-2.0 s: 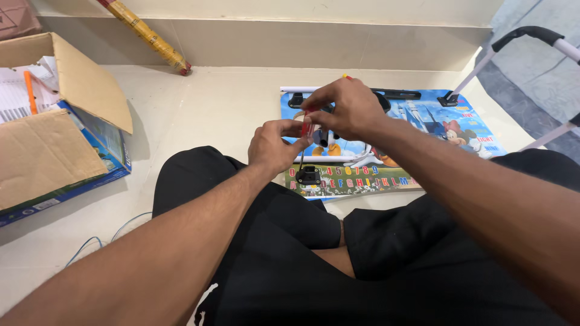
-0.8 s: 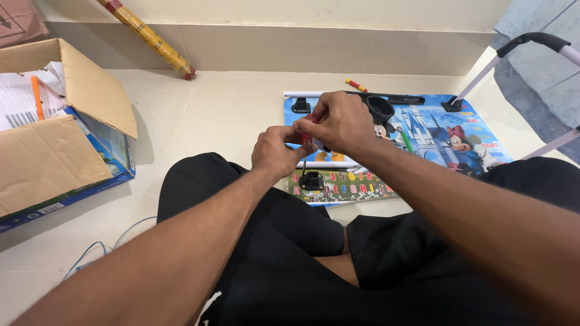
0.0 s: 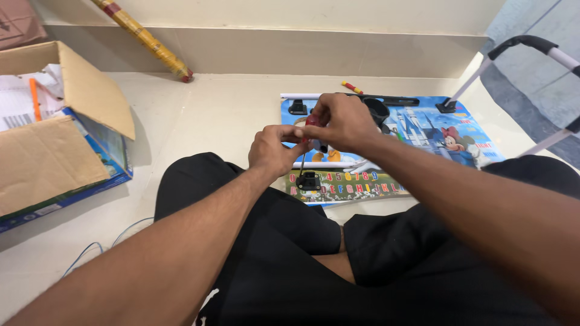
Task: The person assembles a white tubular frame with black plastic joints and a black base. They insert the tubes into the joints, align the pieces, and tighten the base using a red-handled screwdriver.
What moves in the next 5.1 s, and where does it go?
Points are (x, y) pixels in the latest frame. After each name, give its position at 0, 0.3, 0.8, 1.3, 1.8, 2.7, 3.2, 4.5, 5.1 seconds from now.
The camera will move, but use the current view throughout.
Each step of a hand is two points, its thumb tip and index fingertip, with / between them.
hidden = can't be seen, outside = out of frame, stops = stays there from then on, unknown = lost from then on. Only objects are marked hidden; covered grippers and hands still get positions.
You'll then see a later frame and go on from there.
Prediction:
right hand: (303, 134)/(321, 123) (311, 129)/(319, 120) (308, 136)/(302, 114) (304, 134)/(321, 130) (303, 129)/(318, 125) (313, 133)/(324, 126) (305, 132)/(312, 124) (304, 132)/(302, 117) (311, 128)/(314, 119)

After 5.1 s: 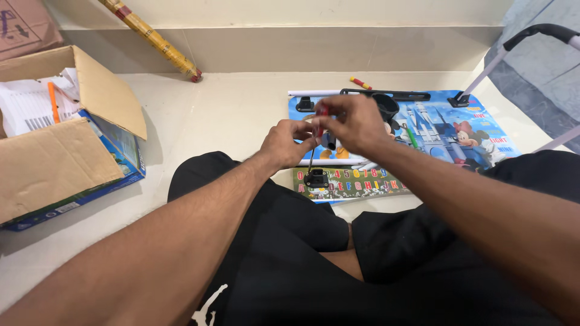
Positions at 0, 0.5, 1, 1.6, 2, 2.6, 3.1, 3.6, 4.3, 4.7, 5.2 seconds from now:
red-handled screwdriver: (318, 135) (343, 134) (339, 131) (334, 130) (339, 128) (331, 124) (335, 124) (356, 128) (387, 97) (433, 132) (446, 159)
left hand: (319, 141)/(317, 132) (320, 155)/(322, 150) (317, 154)/(321, 154) (323, 157)/(319, 149) (331, 149)/(324, 140) (328, 151)/(323, 143) (332, 145)/(325, 138) (338, 144)/(332, 136) (352, 122)/(340, 137) (381, 147)/(375, 140) (411, 175)/(405, 158)
right hand: (316, 123)/(319, 114) (333, 126)/(333, 118) (332, 128)/(328, 119) (328, 129)/(329, 122) (324, 134)/(332, 124) (322, 128)/(322, 118) (329, 131)/(324, 119) (332, 133)/(334, 123) (360, 106)/(366, 97) (389, 153)/(390, 145) (412, 161)/(415, 166)

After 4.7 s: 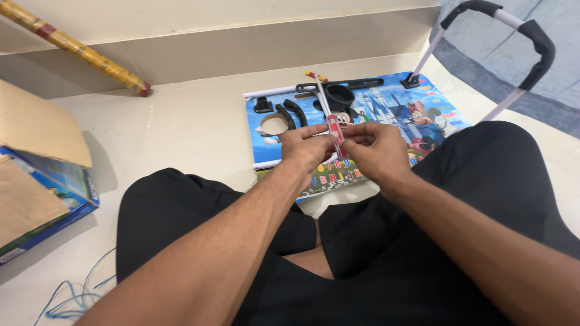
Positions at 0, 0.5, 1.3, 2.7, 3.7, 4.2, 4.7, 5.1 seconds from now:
red-handled screwdriver: (335, 134) (375, 153) (377, 168) hidden (376, 168) stops
white U-shaped tube: (324, 103) (324, 103) (324, 103) (332, 119) (321, 115) (357, 90) (355, 99) (350, 106)
left hand: (335, 136)/(330, 128) (372, 157)/(365, 141) (374, 172)/(367, 157) (311, 170)/(317, 161) (296, 162)/(304, 153) (329, 149)/(335, 138) (302, 162)/(301, 157) (303, 166)/(301, 160)
right hand: (343, 142)/(344, 132) (371, 143)/(375, 147) (364, 158)/(378, 160) (336, 153)/(336, 160) (325, 142)/(324, 150) (355, 126)/(350, 134) (362, 134)/(357, 140) (360, 138)/(357, 143)

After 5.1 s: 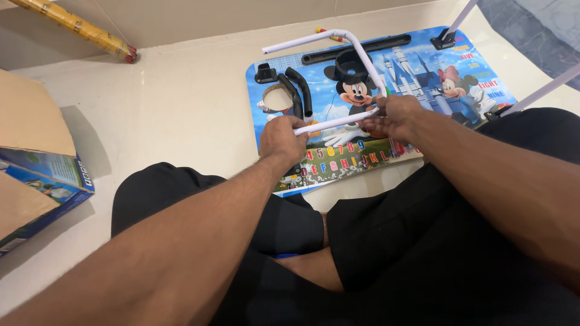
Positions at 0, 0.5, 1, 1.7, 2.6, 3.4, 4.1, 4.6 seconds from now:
white U-shaped tube: (369, 65) (369, 61) (371, 61) (372, 63) (388, 53) (426, 10) (422, 15) (395, 47)
curved black plastic sleeve: (294, 93) (294, 93) (294, 90) (271, 135) (272, 119) (247, 128) (246, 120) (268, 113)
left hand: (308, 136)/(305, 128) (303, 124)/(300, 122) (303, 115)/(291, 109) (243, 146)/(249, 133) (267, 130)/(267, 115) (287, 123)/(273, 113) (281, 131)/(269, 128) (298, 121)/(290, 115)
right hand: (378, 99)/(373, 105) (379, 101)/(382, 107) (329, 133)/(329, 116) (327, 135)/(327, 128) (321, 112)/(327, 104) (338, 106)/(345, 93) (333, 109)/(342, 95) (328, 113)/(323, 87)

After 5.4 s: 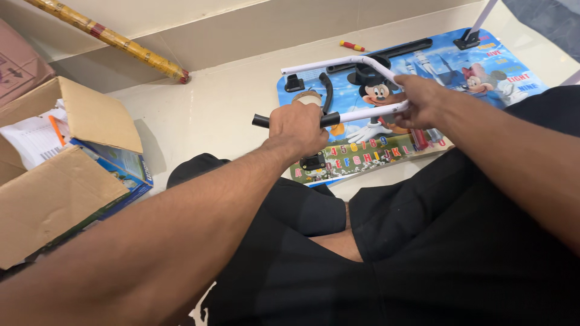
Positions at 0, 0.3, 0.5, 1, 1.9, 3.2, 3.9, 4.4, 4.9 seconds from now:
white U-shaped tube: (384, 72) (392, 46) (395, 32) (372, 37) (359, 1) (324, 15) (301, 22) (274, 76) (279, 68)
curved black plastic sleeve: (297, 122) (292, 118) (293, 114) (342, 119) (351, 82) (387, 39) (409, 54) (382, 77) (387, 54)
left hand: (320, 135)/(312, 129) (318, 128)/(311, 118) (326, 125)/(312, 118) (370, 127)/(372, 110) (360, 92)/(346, 98) (325, 28)/(307, 2) (327, 21)/(317, 26) (301, 65)/(288, 75) (307, 54)/(296, 65)
right hand: (399, 79)/(392, 92) (406, 64)/(401, 81) (409, 51)/(402, 73) (393, 58)/(380, 78) outside/(362, 31) outside/(382, 14) (377, 21)/(376, 43) (347, 41)/(349, 72) (344, 24)/(350, 51)

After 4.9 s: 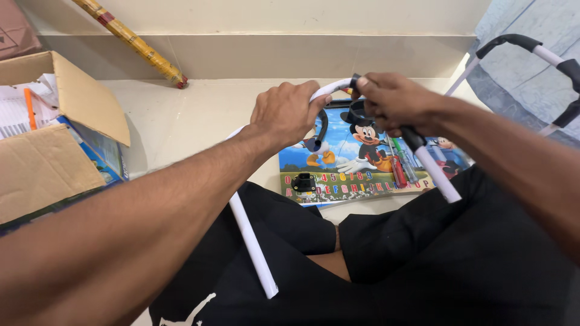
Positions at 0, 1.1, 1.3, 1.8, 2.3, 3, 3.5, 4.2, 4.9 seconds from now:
white U-shaped tube: (299, 102) (296, 74) (265, 106) (233, 155) (233, 159) (234, 160) (231, 159) (232, 165) (228, 166)
curved black plastic sleeve: (390, 112) (386, 93) (355, 119) (316, 155) (316, 161) (316, 162) (315, 156) (318, 160) (312, 158)
left hand: (329, 97)/(314, 104) (338, 78)/(324, 82) (305, 107)/(290, 110) (273, 150)/(256, 154) (274, 156)/(255, 158) (274, 159)/(256, 157) (272, 154)/(252, 154) (274, 159)/(251, 164) (272, 159)/(250, 165)
right hand: (361, 82)/(359, 103) (352, 77)/(358, 75) (328, 107)/(332, 110) (300, 137)/(296, 159) (290, 149)/(297, 155) (284, 152)/(286, 158) (306, 153)/(307, 158) (306, 155)/(303, 152) (292, 153)/(289, 154)

